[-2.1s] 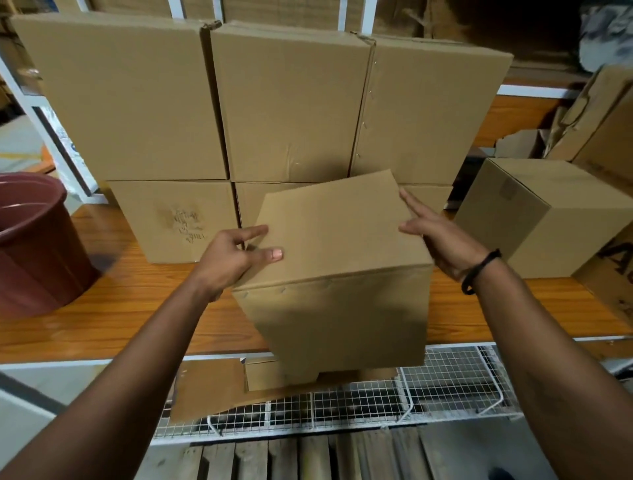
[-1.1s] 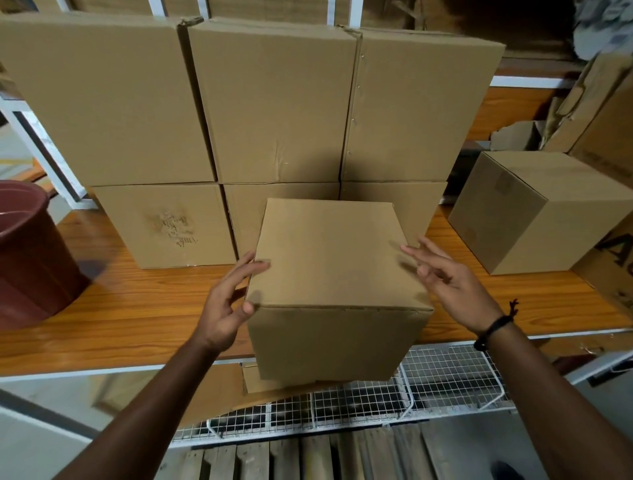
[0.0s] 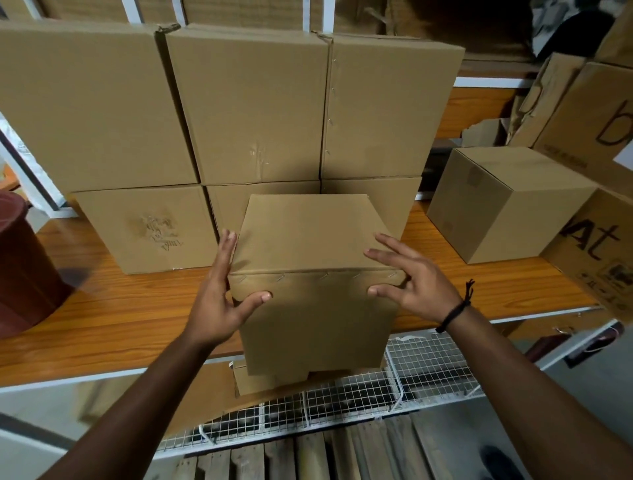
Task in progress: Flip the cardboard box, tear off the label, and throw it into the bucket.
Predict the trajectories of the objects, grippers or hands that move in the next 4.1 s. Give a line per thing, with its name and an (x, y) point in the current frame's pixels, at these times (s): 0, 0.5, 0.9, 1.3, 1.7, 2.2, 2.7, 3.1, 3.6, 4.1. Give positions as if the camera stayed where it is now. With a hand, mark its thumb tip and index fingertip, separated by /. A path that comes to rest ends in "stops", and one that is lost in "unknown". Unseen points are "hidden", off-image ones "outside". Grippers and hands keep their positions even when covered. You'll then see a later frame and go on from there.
plain brown cardboard box: (315, 279) (316, 288) (318, 275) (316, 253) (314, 275) (316, 277) (315, 278) (308, 280) (322, 279) (321, 266)
left hand: (272, 292)/(232, 229) (265, 248)/(259, 210) (268, 278)/(254, 222) (271, 251)/(266, 207) (273, 247)/(271, 217) (251, 244)/(254, 223) (268, 321)/(233, 265) (265, 306)/(263, 267) (269, 240)/(261, 196) (266, 288)/(265, 251)
right hand: (367, 290)/(365, 250) (373, 227)/(376, 182) (365, 271)/(377, 223) (364, 230)/(371, 196) (348, 225)/(353, 205) (374, 212)/(372, 197) (361, 310)/(365, 268) (360, 290)/(370, 242) (373, 228)/(382, 195) (368, 278)/(380, 229)

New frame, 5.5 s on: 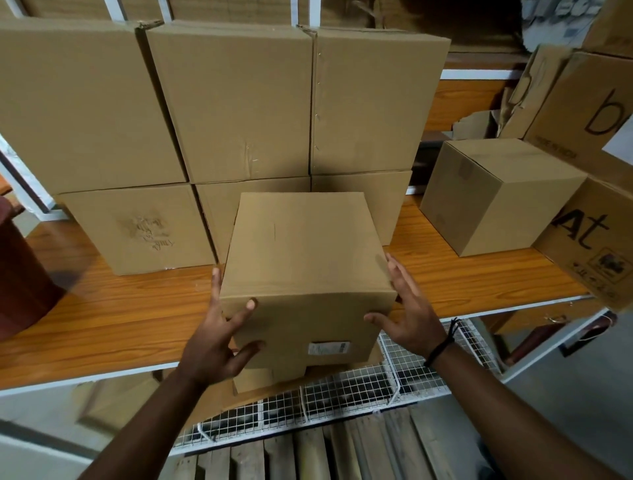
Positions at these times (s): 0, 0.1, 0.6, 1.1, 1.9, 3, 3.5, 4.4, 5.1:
white barcode label with blue back: (328, 348) (329, 346) (328, 343) (344, 322) (341, 254) stops
left hand: (267, 337)/(256, 286) (264, 333)/(261, 291) (262, 340)/(260, 301) (259, 298)/(251, 249) (261, 224)/(263, 215) (293, 264)/(284, 230) stops
right hand: (365, 311)/(387, 253) (364, 310)/(384, 258) (354, 330)/(359, 284) (370, 272)/(384, 223) (357, 217)/(361, 202) (325, 258)/(318, 234) (326, 264)/(319, 235) (364, 260)/(351, 242) (376, 230)/(358, 240)

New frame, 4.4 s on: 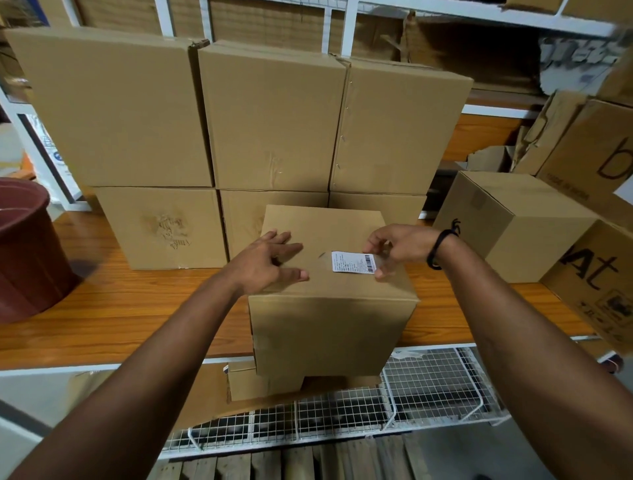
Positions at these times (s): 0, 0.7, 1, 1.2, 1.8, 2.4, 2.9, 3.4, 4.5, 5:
white barcode label with blue back: (354, 263) (355, 264) (355, 267) (355, 264) (355, 264) (354, 265) (353, 265) (362, 253) (249, 246) (85, 226)
left hand: (306, 272)/(301, 239) (306, 273)/(302, 239) (306, 274)/(302, 240) (306, 274)/(301, 239) (306, 273)/(301, 239) (306, 273)/(301, 239) (306, 273)/(302, 239) (306, 273)/(302, 239) (242, 239)/(241, 235) (44, 235)/(64, 240)
right hand: (377, 277)/(366, 259) (391, 249)/(372, 257) (383, 248)/(369, 258) (365, 250)/(345, 255) (356, 250)/(336, 253) (350, 265)/(335, 255) (361, 276)/(348, 255) (365, 258)/(355, 240) (268, 250)/(268, 242) (96, 229)/(97, 228)

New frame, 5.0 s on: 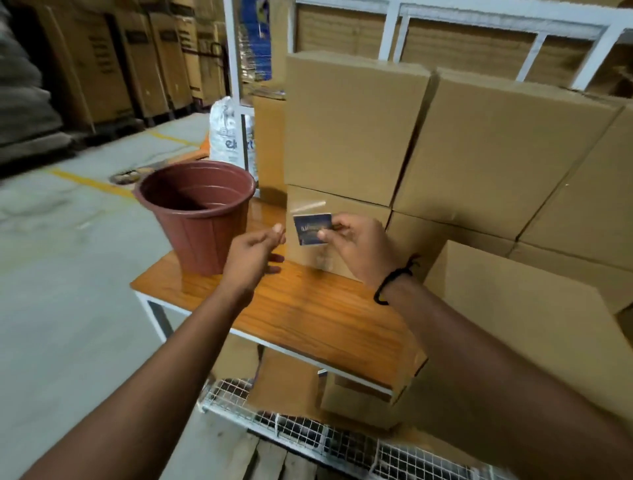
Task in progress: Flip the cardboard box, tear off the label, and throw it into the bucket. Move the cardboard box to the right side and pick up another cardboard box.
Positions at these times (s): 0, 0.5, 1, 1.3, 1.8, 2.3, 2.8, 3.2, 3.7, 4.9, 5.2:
plain brown cardboard box: (519, 351) (519, 351) (519, 351) (519, 351) (519, 351) (519, 351) (494, 357) (496, 358) (497, 358) (403, 315) (398, 308)
white barcode label with blue back: (314, 228) (261, 206) (223, 184) hidden hidden hidden hidden hidden hidden hidden hidden
left hand: (280, 227)/(288, 233) (251, 215)/(251, 212) (200, 216)/(201, 210) (196, 217)/(203, 206) (287, 248)/(292, 241) (461, 305)/(465, 284) (474, 308)/(484, 295) (475, 309)/(487, 296) (478, 308)/(487, 295) (515, 287)/(482, 244) (483, 277)/(464, 234)
right hand: (321, 233)/(321, 232) (269, 204)/(272, 198) (227, 180)/(230, 176) (221, 178)/(228, 178) (322, 206)/(327, 203) (525, 297)/(529, 288) (577, 360)/(570, 328) (585, 353)/(578, 326) (573, 349)/(570, 324) (504, 304)/(529, 257) (482, 302)/(509, 277)

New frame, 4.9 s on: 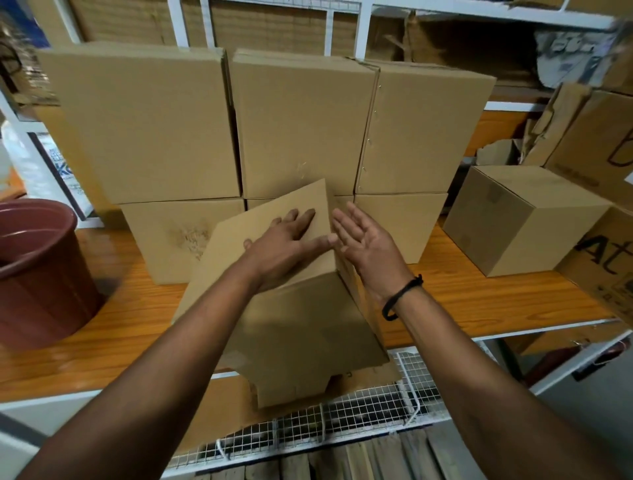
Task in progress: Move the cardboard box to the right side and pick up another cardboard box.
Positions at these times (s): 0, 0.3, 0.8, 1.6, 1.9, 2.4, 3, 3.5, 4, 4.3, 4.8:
plain brown cardboard box: (287, 292) (279, 288) (275, 281) (318, 302) (321, 308) (443, 334) (574, 326) (597, 294) (583, 271) (578, 269) (576, 270)
left hand: (336, 237)/(314, 208) (310, 238)/(297, 204) (244, 235)/(254, 203) (245, 271)/(242, 238) (277, 266)/(278, 240) (408, 288)/(408, 257) (570, 298)/(554, 267) (616, 262)/(587, 242) (605, 241)/(575, 224) (611, 239)/(572, 224) (599, 239)/(572, 224)
right hand: (340, 252)/(349, 208) (327, 257)/(345, 228) (340, 268)/(352, 249) (347, 257)/(357, 235) (351, 265)/(360, 239) (497, 311)/(507, 283) outside outside outside stops

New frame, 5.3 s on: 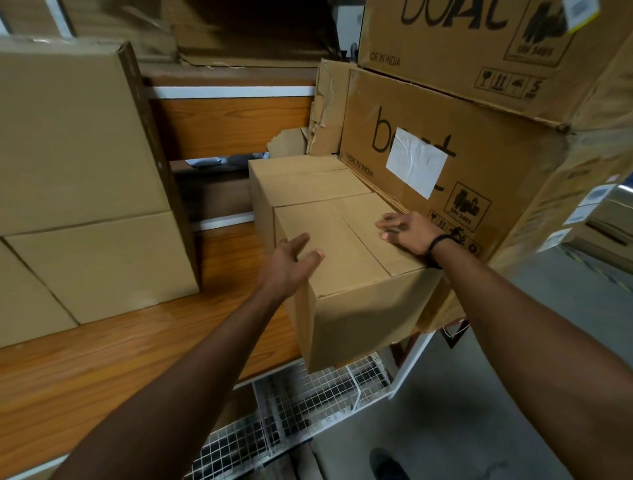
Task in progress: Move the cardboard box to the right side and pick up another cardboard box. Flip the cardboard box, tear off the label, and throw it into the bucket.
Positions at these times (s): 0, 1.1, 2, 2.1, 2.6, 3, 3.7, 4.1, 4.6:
plain brown cardboard box: (79, 137) (79, 137) (94, 134) (94, 135) (106, 132) (130, 133) (120, 255) outside outside
left hand: (321, 249)/(307, 230) (20, 190)/outside (26, 153)/outside (31, 145)/outside (14, 104)/outside (32, 119)/outside outside outside outside
right hand: (381, 235)/(376, 224) (106, 175)/(134, 92) (125, 116)/(139, 52) (126, 115)/(140, 51) (123, 102)/(137, 48) (154, 116)/(175, 55) (148, 289)/(180, 192) outside/(28, 379) outside

